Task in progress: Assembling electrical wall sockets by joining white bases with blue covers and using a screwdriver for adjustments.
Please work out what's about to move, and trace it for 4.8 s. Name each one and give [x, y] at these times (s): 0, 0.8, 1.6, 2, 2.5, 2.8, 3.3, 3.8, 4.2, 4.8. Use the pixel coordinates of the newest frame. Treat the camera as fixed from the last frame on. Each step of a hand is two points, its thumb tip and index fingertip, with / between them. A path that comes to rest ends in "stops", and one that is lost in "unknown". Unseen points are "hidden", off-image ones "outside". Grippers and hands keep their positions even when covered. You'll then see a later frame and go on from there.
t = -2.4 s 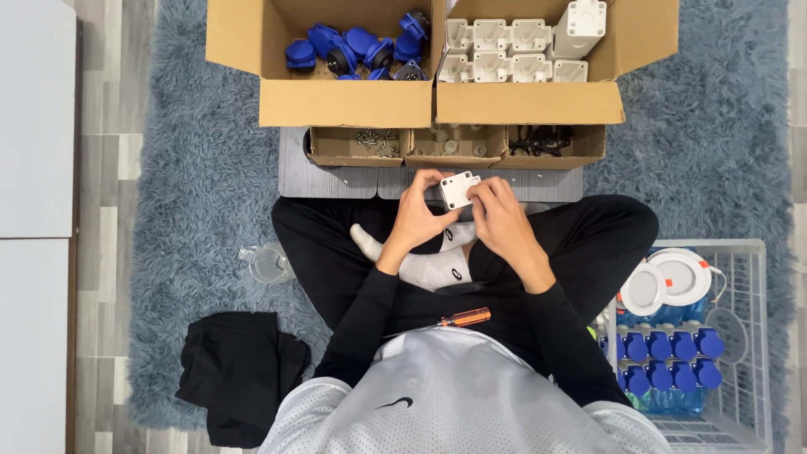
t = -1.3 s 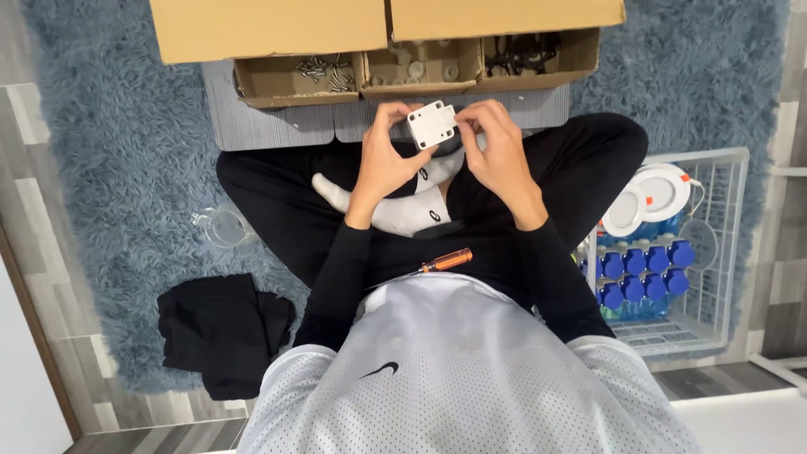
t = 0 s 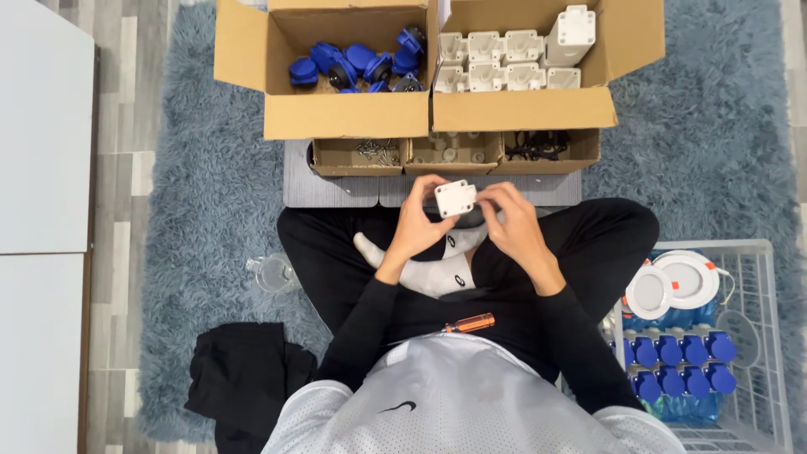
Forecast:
white plastic socket base: [455, 198] [443, 228] [449, 237] stops
left hand: [460, 220]/[443, 183] [434, 235]/[430, 203] [441, 240]/[444, 211] [439, 240]/[441, 210] [440, 247]/[443, 219] [439, 243]/[443, 214] [441, 248]/[441, 211] [432, 237]/[445, 215] [446, 253]/[448, 220] [439, 244]/[441, 213]
right hand: [483, 201]/[477, 201] [479, 205]/[476, 195] [455, 256]/[452, 219] [458, 253]/[460, 218] [456, 252]/[455, 219] [454, 255]/[454, 222] [454, 257]/[458, 218] [455, 255]/[457, 221] [461, 249]/[462, 215] [456, 255]/[461, 218]

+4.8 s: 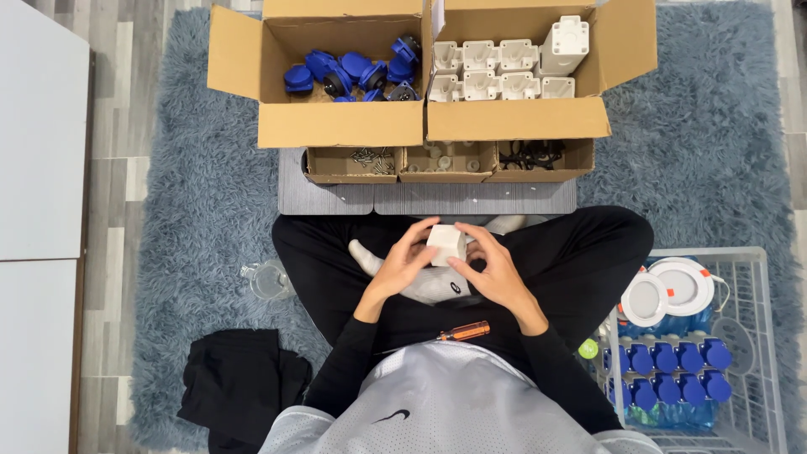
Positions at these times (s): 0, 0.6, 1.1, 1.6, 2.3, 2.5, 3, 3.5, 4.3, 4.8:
white plastic socket base: [446, 245] [446, 248] [445, 248] [446, 245] [444, 247] [448, 247] [494, 196] [553, 63] [560, 81] [560, 81]
left hand: [435, 250]/[437, 220] [442, 258]/[443, 227] [434, 248]/[442, 225] [442, 259]/[442, 222] [436, 251]/[442, 230] [446, 262]/[446, 230] [453, 266]/[440, 220] [456, 271]/[457, 245] [453, 272]/[455, 252] [472, 248]/[468, 232]
right hand: [452, 262]/[457, 225] [453, 258]/[455, 225] [449, 265]/[452, 230] [453, 263]/[460, 222] [450, 264]/[452, 226] [459, 253]/[457, 221] [499, 209]/[503, 164] [549, 80]/[562, 34] [604, 157]/[632, 131] [661, 345]/[698, 361]

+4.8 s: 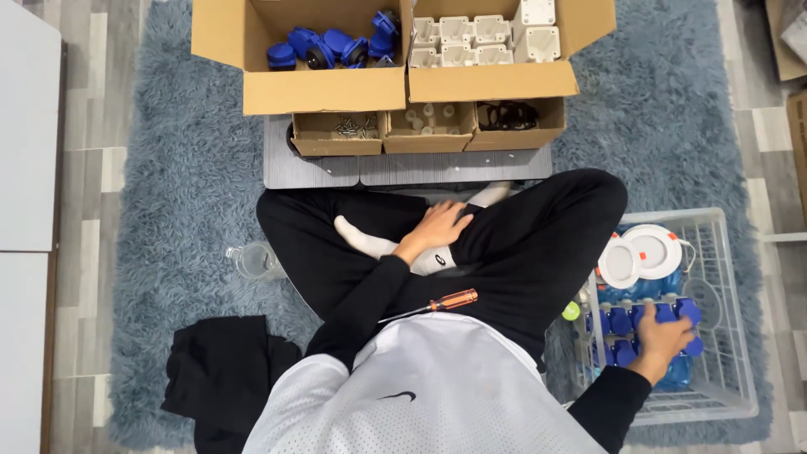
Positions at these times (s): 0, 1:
left hand: [469, 217]/[464, 205] [431, 207]/[430, 204]
right hand: [651, 302]/[686, 315] [650, 337]/[658, 341]

